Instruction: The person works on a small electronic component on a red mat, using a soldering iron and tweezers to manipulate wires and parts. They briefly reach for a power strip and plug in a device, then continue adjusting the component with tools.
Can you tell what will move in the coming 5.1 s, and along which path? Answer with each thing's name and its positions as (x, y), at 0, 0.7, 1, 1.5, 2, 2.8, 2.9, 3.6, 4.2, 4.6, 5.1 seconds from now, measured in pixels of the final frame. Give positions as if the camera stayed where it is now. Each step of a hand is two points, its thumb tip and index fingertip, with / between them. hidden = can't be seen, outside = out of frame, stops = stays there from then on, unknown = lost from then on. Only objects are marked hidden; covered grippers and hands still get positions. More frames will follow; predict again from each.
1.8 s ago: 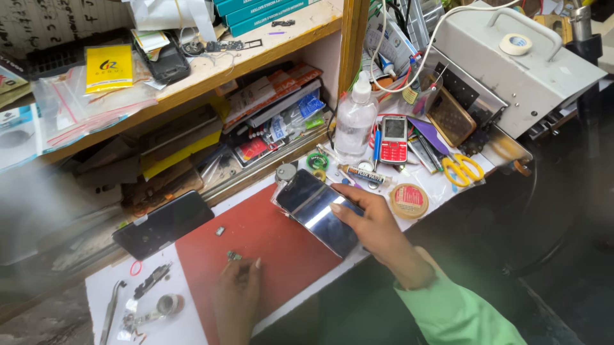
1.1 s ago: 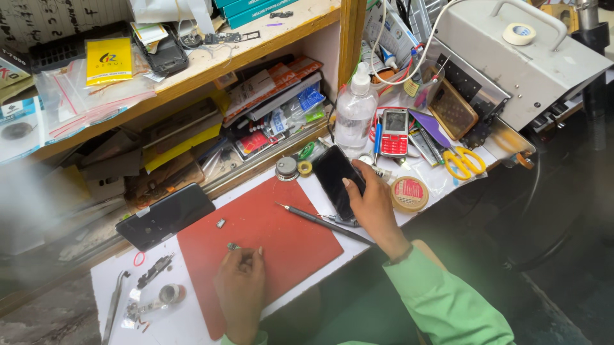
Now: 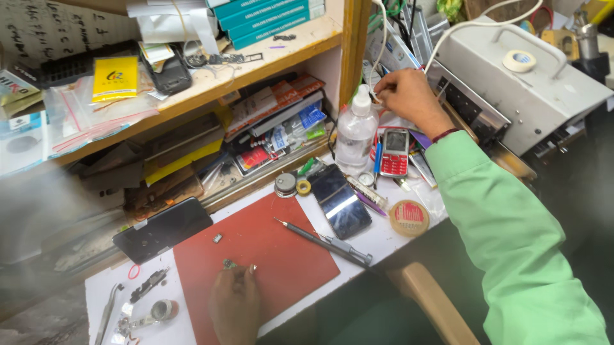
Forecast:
flat white and blue carton: (397, 53) (397, 53) (397, 53) (394, 41) (390, 22) (388, 13) (388, 4) (393, 50) (413, 43) (429, 37) (416, 42)
clear plastic box lid: hidden (370, 103) (357, 101) stops
left hand: (250, 269)/(244, 274) (395, 143)/(391, 117) (383, 118)/(375, 109) (384, 130)/(383, 121) (381, 127)/(382, 125) (381, 128)/(382, 125) (381, 129)/(382, 126) (380, 128)/(382, 129) (387, 117)/(384, 126) (383, 123)/(383, 127) (384, 123)/(384, 129)
right hand: (387, 88)/(383, 83) (389, 112)/(389, 111) (394, 110)/(387, 107) (391, 93)/(382, 70) (392, 62)/(376, 47) (389, 23)/(387, 17) (390, 19)/(393, 19) (362, 91)/(362, 86) (370, 46)/(367, 30) (371, 51)/(368, 35) (370, 54)/(372, 38)

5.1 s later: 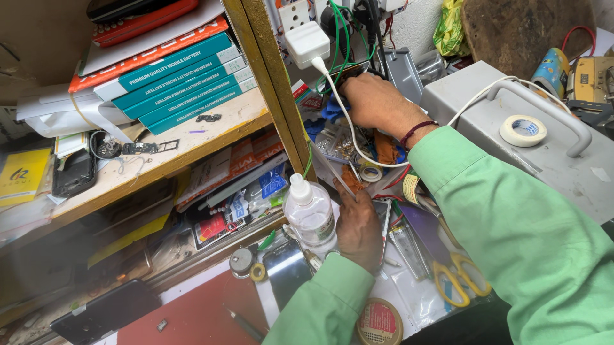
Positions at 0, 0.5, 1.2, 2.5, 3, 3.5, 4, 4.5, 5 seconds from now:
flat white and blue carton: (400, 103) (391, 104) hidden hidden hidden hidden hidden (359, 159) (359, 159)
clear plastic box lid: (332, 171) (332, 167) (344, 182) hidden hidden hidden hidden hidden hidden
left hand: (360, 197)/(360, 203) (357, 201)/(359, 200) (358, 200)/(356, 191) (374, 195)/(371, 189) (410, 262)/(398, 237) outside outside outside outside
right hand: (346, 120)/(349, 101) (352, 164)/(357, 149) (331, 127)/(332, 104) (391, 122)/(403, 118) unknown

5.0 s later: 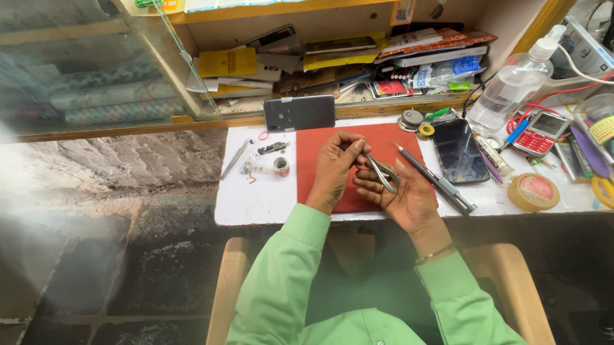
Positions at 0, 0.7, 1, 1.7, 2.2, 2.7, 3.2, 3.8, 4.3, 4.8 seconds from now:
small metal nippers: (381, 172) (381, 178) (382, 178) (389, 172) (391, 166) (366, 164) hidden hidden hidden (413, 175)
small green circuit board: (364, 153) (375, 163) (375, 162) (368, 158) (368, 160) (352, 156) (345, 160) (342, 181) (357, 170) (349, 174)
left hand: (360, 142)/(361, 139) (375, 153)/(377, 150) (375, 153)/(377, 150) (368, 147)/(370, 144) (369, 149)/(367, 148) (353, 143)/(352, 143) (338, 151)/(339, 149) (341, 182)/(340, 179) (350, 164)/(352, 160) (347, 167)/(347, 161)
right hand: (396, 168)/(370, 166) (385, 180)/(380, 171) (384, 178)/(384, 172) (379, 172)/(381, 168) (377, 170)/(379, 162) (360, 177)/(379, 143) (542, 70)/(533, 75) outside unknown

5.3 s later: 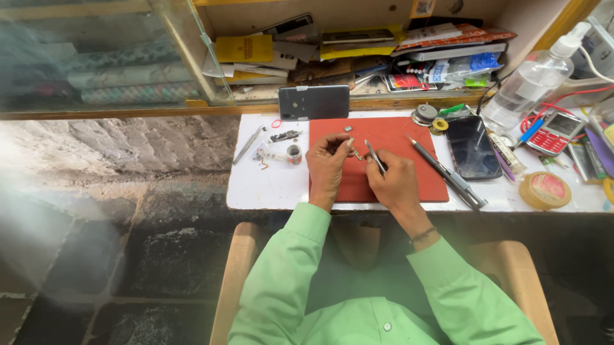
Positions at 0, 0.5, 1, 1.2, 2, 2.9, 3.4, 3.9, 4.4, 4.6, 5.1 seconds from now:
right hand: (373, 160)/(370, 160) (368, 155)/(367, 147) (369, 154)/(368, 147) (369, 155)/(368, 147) (367, 153)/(369, 153) (361, 152)/(370, 161) (358, 153)/(364, 172) (370, 154)/(369, 156) (371, 156)/(371, 153) stops

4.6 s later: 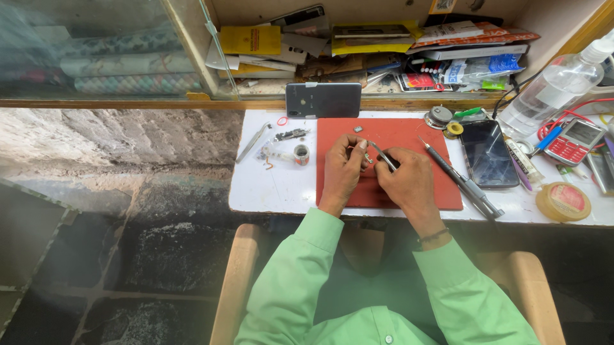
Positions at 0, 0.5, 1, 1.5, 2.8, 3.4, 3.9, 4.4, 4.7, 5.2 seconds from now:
small metal nippers: (383, 157) (384, 156) (386, 155) (388, 156) (397, 156) (388, 154) (393, 153) (397, 154) (393, 156) (405, 152)
right hand: (383, 162)/(383, 157) (384, 162)/(385, 158) (389, 159)/(389, 151) (389, 158)/(391, 157) (389, 165)/(381, 166) (374, 151)/(374, 142) (377, 148)/(376, 142) (377, 149)/(375, 145) (377, 150)/(372, 144) (382, 149)/(387, 134)

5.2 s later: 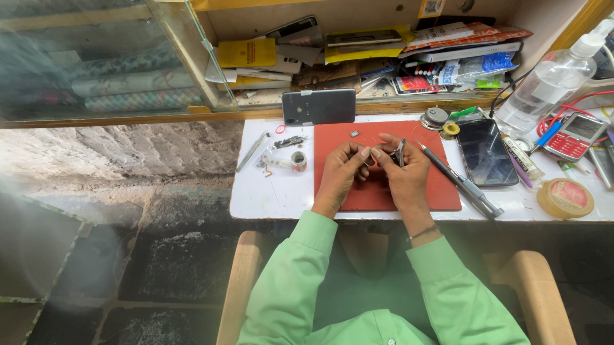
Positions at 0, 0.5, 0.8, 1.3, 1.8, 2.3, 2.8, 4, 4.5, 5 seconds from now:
small metal nippers: (399, 153) (377, 157) (369, 158) (369, 159) (369, 159) (368, 158) (367, 157) (370, 157) (376, 152) (370, 153)
small green circuit board: (368, 160) (360, 158) (358, 157) (359, 157) (359, 157) (359, 157) (358, 157) (357, 156) (358, 156) (353, 156)
left hand: (366, 149)/(366, 156) (349, 142)/(351, 147) (347, 141)/(349, 144) (348, 140)/(351, 144) (350, 141)/(352, 145) (350, 141)/(352, 145) (350, 141)/(353, 145) (350, 141)/(352, 145) (347, 140)/(348, 145) (345, 140)/(345, 145)
right hand: (376, 151)/(381, 137) (376, 160)/(374, 158) (370, 163)/(368, 152) (369, 163)/(367, 153) (368, 162)/(368, 155) (368, 162)/(368, 157) (368, 162)/(367, 157) (368, 159)/(368, 163) (378, 158)/(366, 158) (372, 158)/(358, 156)

